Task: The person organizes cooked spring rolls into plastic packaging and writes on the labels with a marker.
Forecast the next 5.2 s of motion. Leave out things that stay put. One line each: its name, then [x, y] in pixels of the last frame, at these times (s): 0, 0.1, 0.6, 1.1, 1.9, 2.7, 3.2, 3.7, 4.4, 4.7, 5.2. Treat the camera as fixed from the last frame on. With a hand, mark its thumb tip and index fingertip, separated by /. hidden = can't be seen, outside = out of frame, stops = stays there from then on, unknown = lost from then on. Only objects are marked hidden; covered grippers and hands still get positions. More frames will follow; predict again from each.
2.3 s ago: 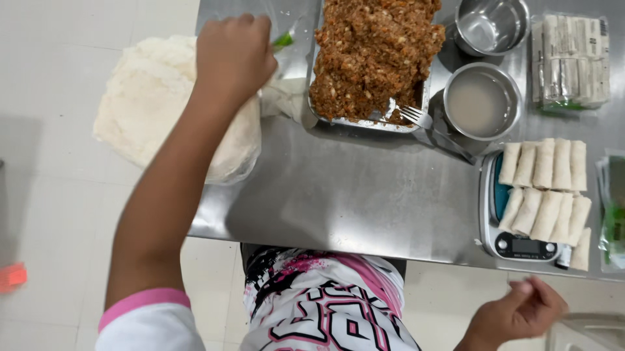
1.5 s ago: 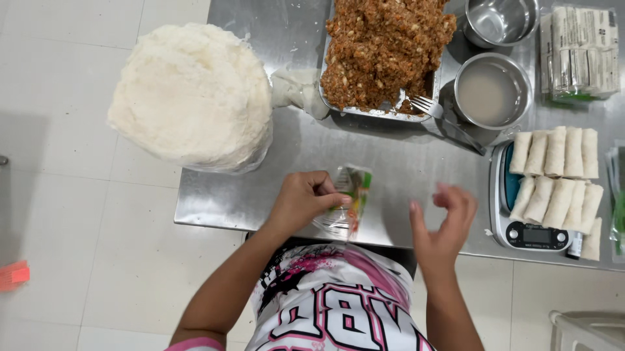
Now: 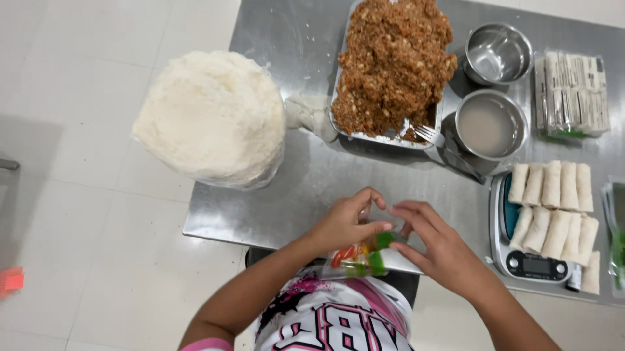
clear printed plastic bag: [359, 255] [366, 253] [381, 277] [397, 258] [422, 223] [360, 183] stops
bunch of white spring rolls: hidden hidden hidden hidden hidden hidden [466, 212] [447, 226] [446, 234] [446, 233] [439, 241]
left hand: [391, 232]/[382, 216] [392, 232]/[383, 218] [376, 219]/[374, 219] [406, 259]/[405, 245] [416, 303]/[423, 312] [478, 200]/[480, 199] [451, 214]/[457, 215] [429, 228]/[438, 220] [433, 247]/[450, 233] [438, 246]/[464, 216] [426, 251]/[443, 231]
right hand: [395, 252]/[390, 218] [399, 246]/[392, 228] [392, 270]/[390, 259] [406, 258]/[411, 264] [420, 204]/[418, 186] [624, 275]/[612, 263] [570, 243]/[590, 228] [445, 240]/[453, 233] [454, 234]/[456, 223] [457, 237]/[458, 225] [493, 242]/[500, 228]

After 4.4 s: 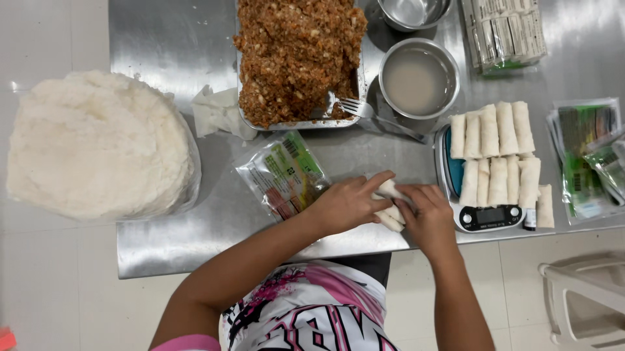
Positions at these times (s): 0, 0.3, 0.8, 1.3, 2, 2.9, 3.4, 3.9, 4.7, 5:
clear printed plastic bag: [284, 177] [284, 177] [284, 177] [284, 177] [284, 177] [287, 181] [283, 209] [303, 197] [291, 177] [291, 177]
bunch of white spring rolls: [391, 205] [389, 204] [386, 213] [382, 204] [377, 241] [341, 252] [312, 221] [300, 182] [284, 162] [284, 162]
left hand: [379, 223]/[392, 204] [382, 221]/[401, 184] [373, 228]/[388, 202] [381, 229]/[396, 172] [388, 244]/[406, 237] [312, 238]/[312, 232] [336, 257]/[341, 253] [325, 246]/[323, 247] [342, 173]/[339, 169] [504, 171]/[517, 176]
right hand: [399, 203]/[398, 191] [401, 206]/[399, 193] [440, 200]/[443, 186] [375, 225]/[398, 190] [402, 257]/[394, 212] [358, 272]/[357, 238] [334, 243]/[336, 239] [295, 222]/[303, 209] [541, 197]/[534, 203] [544, 189]/[548, 183]

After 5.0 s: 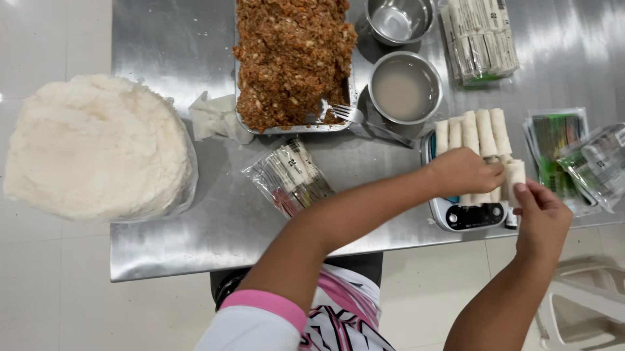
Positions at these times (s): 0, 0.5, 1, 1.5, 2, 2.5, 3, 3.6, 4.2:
clear printed plastic bag: [289, 178] [289, 178] [289, 178] [289, 190] [285, 194] [294, 187] [292, 191] [284, 191] [284, 187]
pair of white spring rolls: [510, 178] [380, 204] [391, 235] [362, 251] [342, 239] [289, 205] [283, 196] hidden hidden
left hand: [485, 176]/[496, 181] [366, 199]/[375, 192] [342, 233]/[336, 200] [311, 243]/[309, 243] [313, 246]/[313, 244] [264, 183]/[255, 160] [313, 248]/[306, 248] [293, 244]/[286, 235] [392, 211]/[399, 206]
right hand: [521, 193]/[525, 188] [380, 229]/[383, 221] [389, 255]/[405, 235] [358, 263]/[355, 230] [335, 249]/[339, 239] [293, 226]/[303, 215] [309, 236]/[312, 219] [350, 263]/[338, 253] [481, 195]/[490, 191]

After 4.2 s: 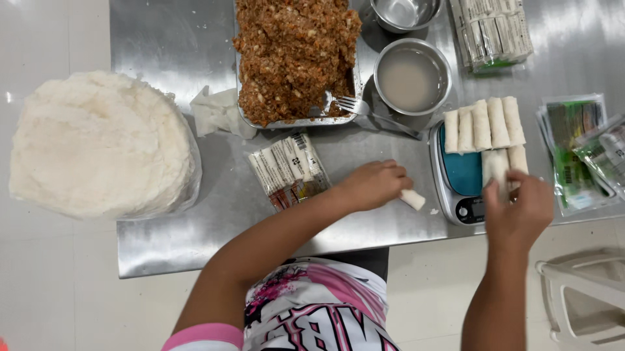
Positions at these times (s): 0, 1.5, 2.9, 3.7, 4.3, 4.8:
bunch of white spring rolls: [412, 199] [413, 191] [391, 210] [374, 208] [347, 227] [342, 253]
left hand: [400, 201]/[407, 196] [399, 201]/[417, 179] [389, 229]/[398, 180] [373, 198]/[373, 176] [351, 258]/[362, 188] [323, 277]/[346, 192]
right hand: [494, 186]/[504, 181] [431, 187]/[427, 179] [388, 234]/[402, 189] [357, 246]/[396, 202] [375, 260]/[385, 242] [360, 282]/[343, 242]

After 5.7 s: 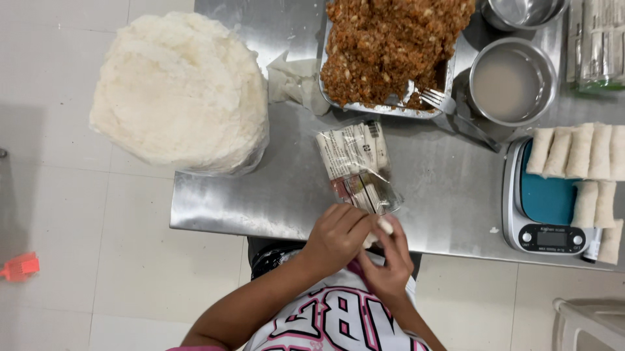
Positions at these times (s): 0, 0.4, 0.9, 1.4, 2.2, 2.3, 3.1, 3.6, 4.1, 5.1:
bunch of white spring rolls: [371, 208] [378, 191] [367, 200] [372, 191] stops
single white spring roll: hidden hidden hidden hidden [392, 195] [395, 197] [395, 219] [399, 230] [403, 267] [403, 237]
left hand: [376, 228]/[377, 225] [372, 229]/[369, 228] [346, 236]/[352, 231] [341, 232]/[364, 216] [368, 232]/[384, 231] [363, 233]/[382, 229] [365, 228]/[381, 223] [367, 229]/[381, 225] [399, 272]/[404, 253] [386, 228]/[386, 226]
right hand: [371, 243]/[383, 228] [377, 229]/[407, 211] [361, 211]/[380, 211] [391, 219]/[420, 201] [400, 219]/[400, 224] [402, 218]/[401, 233] [397, 248]/[405, 244] [397, 255]/[405, 256] [405, 298]/[418, 295] [397, 249]/[407, 254]

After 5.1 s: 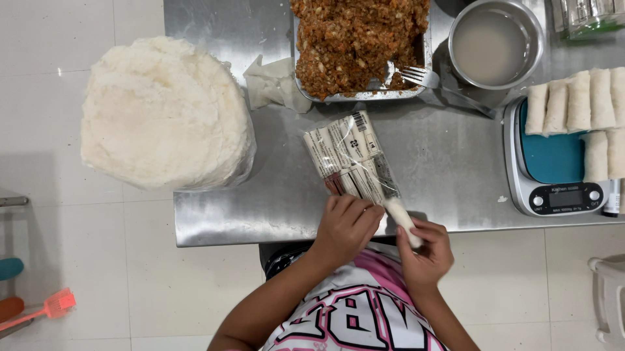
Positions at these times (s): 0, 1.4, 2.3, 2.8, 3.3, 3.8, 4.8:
single white spring roll: [403, 221] [387, 182] [386, 178] [388, 179] [383, 175] stops
pair of white spring rolls: [604, 156] [604, 156] [604, 156] [604, 156] [604, 156] [603, 157] [371, 238]
left hand: [383, 215]/[382, 214] [370, 209]/[379, 209] [380, 216]/[381, 218] [375, 214]/[379, 218] [365, 217]/[373, 218] [380, 199]/[392, 195] [347, 232]/[345, 230]
right hand: [400, 235]/[411, 238] [392, 205]/[399, 199] [394, 214]/[398, 205] [396, 205]/[399, 221] [392, 203]/[404, 198] [623, 157]/outside [379, 255]/[379, 244]

